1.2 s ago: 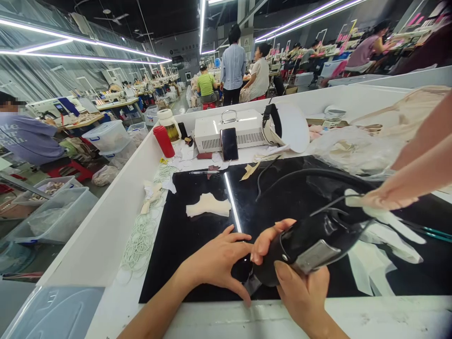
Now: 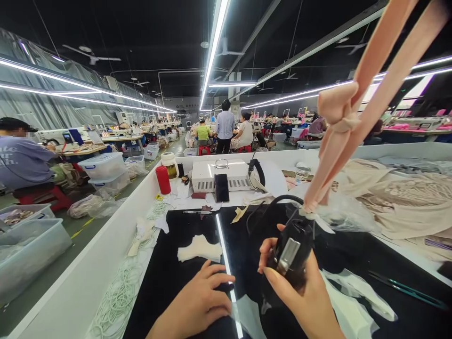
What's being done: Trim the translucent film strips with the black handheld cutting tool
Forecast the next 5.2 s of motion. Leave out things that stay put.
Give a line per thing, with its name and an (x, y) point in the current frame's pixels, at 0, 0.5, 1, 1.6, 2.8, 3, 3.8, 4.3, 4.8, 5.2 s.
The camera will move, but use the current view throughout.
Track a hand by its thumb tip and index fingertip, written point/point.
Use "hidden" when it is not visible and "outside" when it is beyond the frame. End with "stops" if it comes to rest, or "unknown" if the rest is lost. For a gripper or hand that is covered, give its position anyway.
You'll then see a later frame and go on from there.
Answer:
black handheld cutting tool: (290, 254) (294, 259) (299, 256) (285, 261) (286, 269) (289, 274) (291, 290) (285, 291) (297, 262) (298, 252)
translucent shaped film piece: (246, 315) (241, 310) (237, 307) (238, 311) (238, 312) (238, 315) (238, 310) (238, 312) (245, 296) (243, 305)
left hand: (228, 312)/(230, 317) (214, 286)/(229, 293) (225, 293)/(233, 289) outside/(251, 304) outside/(252, 303) outside/(252, 304) outside/(252, 309) outside/(252, 304) (237, 321)/(242, 313) (236, 315)/(243, 321)
right hand: (265, 261)/(277, 236) (270, 260)/(282, 235) (268, 262)/(284, 238) (255, 268)/(272, 243) (255, 273)/(269, 249) (258, 280)/(272, 251) (264, 298)/(273, 264) (264, 293)/(271, 264) (273, 260)/(284, 242) (271, 255)/(287, 237)

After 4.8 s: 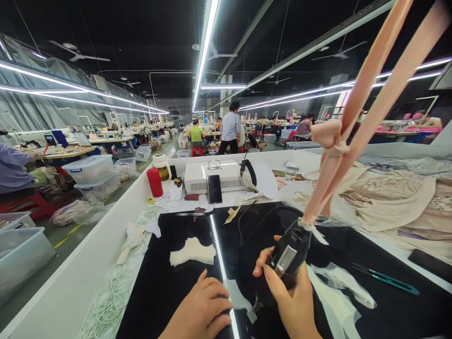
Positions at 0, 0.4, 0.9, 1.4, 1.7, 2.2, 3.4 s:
black handheld cutting tool: (286, 261) (287, 251) (268, 260) (277, 265) (277, 264) (279, 269) (277, 281)
translucent shaped film piece: (238, 298) (236, 308) (233, 320) (233, 318) (235, 315) (235, 314) (235, 318)
left hand: (231, 324)/(236, 315) (230, 319)/(237, 323) (230, 336)/(241, 314) (232, 337)/(240, 314) (231, 334)/(241, 312) outside/(244, 319) outside/(247, 317)
right hand: (264, 260)/(275, 241) (262, 255)/(277, 236) (243, 267)/(257, 243) (249, 274)/(261, 248) (251, 270)/(264, 247) (250, 275)/(265, 249) (248, 290)/(261, 260)

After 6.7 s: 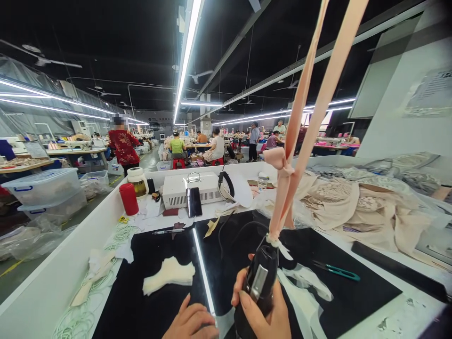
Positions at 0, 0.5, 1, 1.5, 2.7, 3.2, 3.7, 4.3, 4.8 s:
black handheld cutting tool: (260, 280) (260, 268) (254, 272) (264, 267) hidden (267, 260) (263, 261) (262, 242) (274, 246)
translucent shaped film piece: hidden (225, 332) (224, 337) (226, 331) hidden (225, 335) outside outside outside
right hand: (239, 284)/(246, 275) (240, 274)/(252, 251) (233, 279)/(246, 256) (244, 272)/(256, 249) unknown

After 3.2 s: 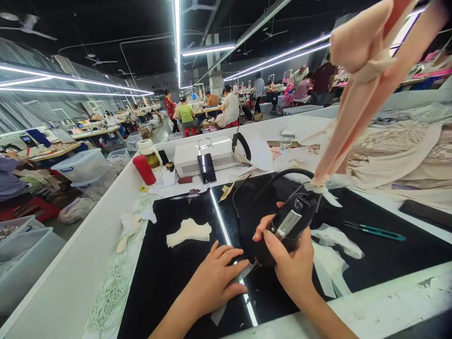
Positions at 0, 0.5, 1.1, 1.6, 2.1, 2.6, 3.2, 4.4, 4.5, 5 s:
black handheld cutting tool: (288, 223) (283, 224) (283, 204) (299, 208) stops
translucent shaped film piece: (241, 275) (241, 278) (229, 282) (225, 279) (221, 268) (216, 250) (193, 229) (193, 229) (189, 229) (189, 229)
left hand: (249, 291)/(252, 264) (248, 291)/(251, 263) (224, 277)/(225, 269) (224, 275)/(225, 265) (215, 268)/(223, 257) (212, 256)/(209, 259) (183, 226)/(184, 224) (195, 234)/(196, 225) (208, 241)/(210, 232) (274, 285)/(292, 293)
right hand: (263, 228)/(276, 214) (258, 230)/(273, 211) (269, 225)/(284, 201) (230, 263)/(220, 256) unknown

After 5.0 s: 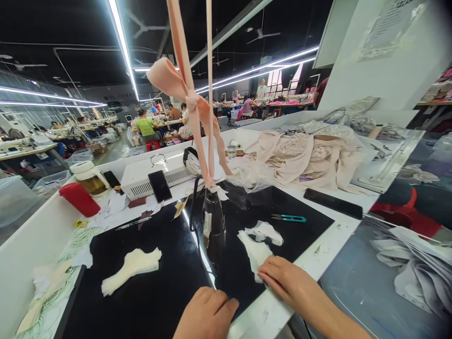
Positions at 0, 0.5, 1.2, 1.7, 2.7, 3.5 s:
translucent shaped film piece: (258, 256) (258, 256) (256, 255) (258, 250) (214, 314) (165, 326)
left hand: (221, 300)/(236, 302) (251, 294)/(255, 278) (251, 301)/(252, 278) (253, 303)/(253, 284) (205, 287)/(215, 287) (159, 306)/(157, 315)
right hand: (261, 272)/(261, 285) (263, 270)/(263, 287) (261, 269)/(265, 287) (257, 226)/(257, 234) (224, 285)/(214, 301) (188, 313)/(189, 319)

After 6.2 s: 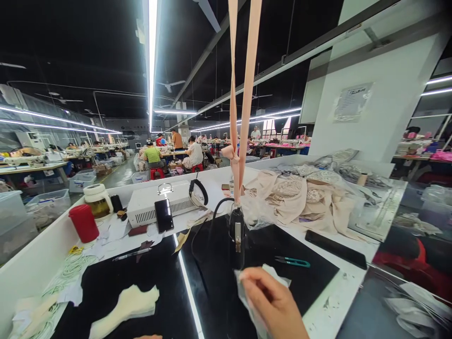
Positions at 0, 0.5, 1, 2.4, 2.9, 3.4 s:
narrow translucent film strip: (244, 292) (211, 323) outside outside (175, 337) outside

